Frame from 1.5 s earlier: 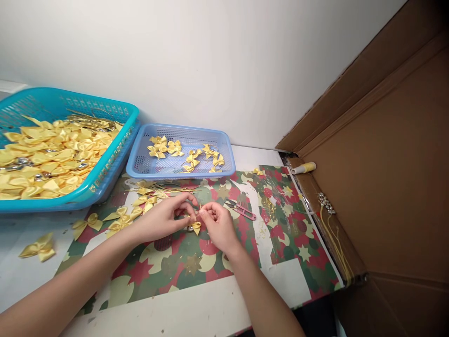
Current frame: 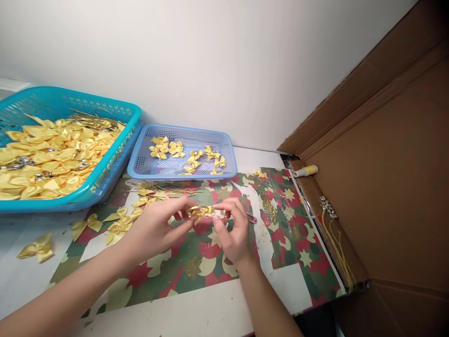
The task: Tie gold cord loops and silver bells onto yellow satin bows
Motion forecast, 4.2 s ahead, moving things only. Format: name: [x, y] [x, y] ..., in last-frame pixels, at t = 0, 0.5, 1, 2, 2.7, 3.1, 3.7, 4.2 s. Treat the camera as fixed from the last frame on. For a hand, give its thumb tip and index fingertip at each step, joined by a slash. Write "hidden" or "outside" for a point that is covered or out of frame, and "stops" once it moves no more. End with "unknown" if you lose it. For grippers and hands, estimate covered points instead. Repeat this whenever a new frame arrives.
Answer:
yellow satin bow with silver bell and gold cord: [201, 213] [203, 215] [202, 217] [201, 225] [201, 224] [200, 223] [204, 218] [204, 216]
left hand: [195, 217]/[195, 217] [194, 218]/[195, 224] [197, 219]/[197, 224] [200, 219]/[190, 225] [199, 215]/[200, 219] [197, 216]/[199, 221] [191, 219]/[197, 224] [190, 220]/[199, 225]
right hand: [217, 217]/[212, 211] [207, 218]/[206, 220] [208, 220]/[206, 223] [206, 224]/[211, 232] [208, 222]/[213, 231] [207, 221]/[207, 227] [211, 219]/[207, 223] [208, 222]/[208, 229]

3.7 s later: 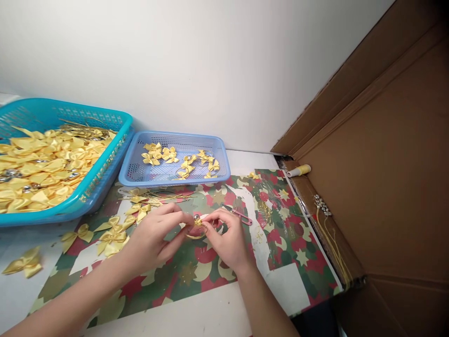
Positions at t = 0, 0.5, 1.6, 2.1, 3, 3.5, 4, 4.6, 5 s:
yellow satin bow with silver bell and gold cord: [197, 223] [197, 221] [196, 224] [195, 223] [198, 225] [193, 218] [188, 221] [200, 233] [183, 214]
left hand: [185, 224]/[191, 229] [184, 225]/[192, 230] [194, 218]/[189, 223] [194, 216]/[189, 222] [193, 219]/[190, 225] [189, 215]/[185, 220] [190, 217]/[184, 220] [213, 214]/[211, 219] [196, 186]/[196, 189]
right hand: [204, 223]/[201, 227] [201, 227]/[202, 233] [203, 220]/[211, 236] [202, 218]/[210, 234] [205, 218]/[208, 233] [186, 235]/[203, 221] [210, 219]/[213, 232] [202, 206]/[206, 217] [199, 201]/[210, 213]

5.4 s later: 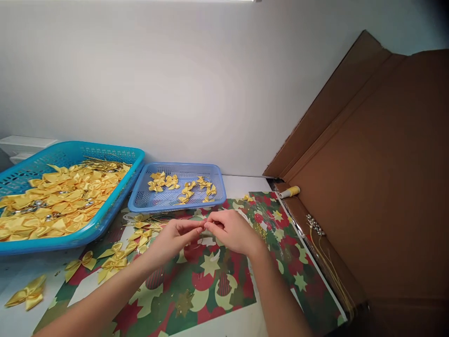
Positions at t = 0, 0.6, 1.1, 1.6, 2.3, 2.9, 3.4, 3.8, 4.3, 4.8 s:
yellow satin bow with silver bell and gold cord: [187, 242] [192, 250] [193, 249] [193, 249] [191, 239] [192, 238] [195, 238] [196, 234] [207, 235] [207, 239]
left hand: [206, 230]/[208, 233] [203, 229]/[203, 243] [197, 226]/[196, 239] [196, 226]/[194, 240] [196, 219]/[201, 220] [193, 216]/[201, 217] [202, 231]/[207, 231] [194, 243]/[206, 226] [187, 254]/[207, 234] [176, 262]/[203, 257]
right hand: [207, 225]/[211, 235] [212, 214]/[208, 220] [209, 211]/[206, 213] [198, 222]/[199, 223] [208, 222]/[210, 224] [197, 218]/[200, 220] [205, 218]/[207, 214] [214, 210]/[215, 198] [224, 203]/[226, 194] [227, 199]/[230, 192]

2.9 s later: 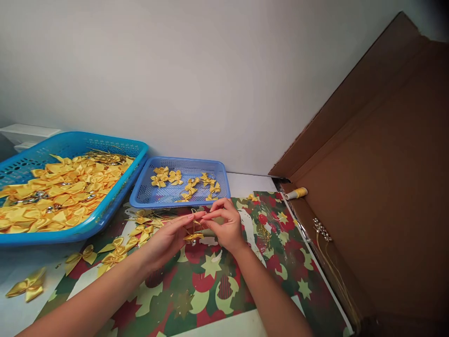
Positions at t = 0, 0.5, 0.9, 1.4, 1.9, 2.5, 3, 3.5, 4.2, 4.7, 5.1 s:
yellow satin bow with silver bell and gold cord: [194, 238] [198, 237] [198, 233] [209, 236] [210, 240] [207, 235] [207, 237] [210, 238] [212, 243] stops
left hand: [196, 214]/[204, 215] [205, 231]/[210, 230] [196, 242]/[209, 225] [188, 252]/[209, 234] [176, 261]/[205, 257] [192, 233]/[195, 232] [195, 234]/[192, 240] [200, 237]/[195, 243] [201, 241]/[199, 247] [216, 232]/[213, 236] [206, 231]/[203, 238]
right hand: [200, 217]/[203, 220] [208, 218]/[211, 214] [217, 210]/[219, 197] [229, 202]/[231, 193] [231, 198]/[235, 191] [235, 196]/[238, 191] [238, 196]/[243, 190] [240, 194]/[246, 189] [235, 196]/[241, 190] [229, 198]/[236, 193] [235, 196]/[242, 190]

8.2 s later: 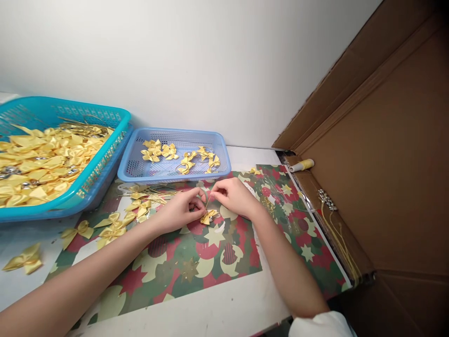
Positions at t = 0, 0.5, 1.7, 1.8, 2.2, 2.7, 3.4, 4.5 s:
right hand: [213, 194]/[212, 201] [212, 186]/[210, 193] [211, 184]/[210, 190] [212, 185]/[210, 191] [211, 184]/[210, 191] [211, 183]/[209, 190] [210, 186]/[209, 194] [213, 210]/[207, 212]

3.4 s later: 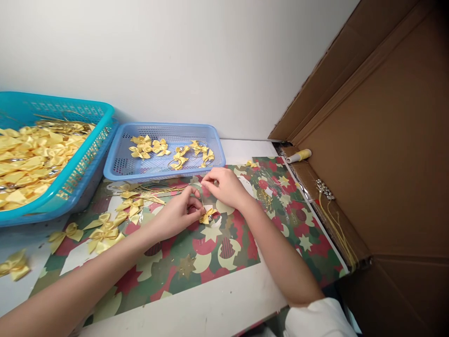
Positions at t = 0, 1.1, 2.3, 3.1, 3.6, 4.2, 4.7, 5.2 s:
right hand: [204, 181]/[203, 190] [208, 206]/[202, 208] [207, 206]/[202, 205] [208, 203]/[204, 204] stops

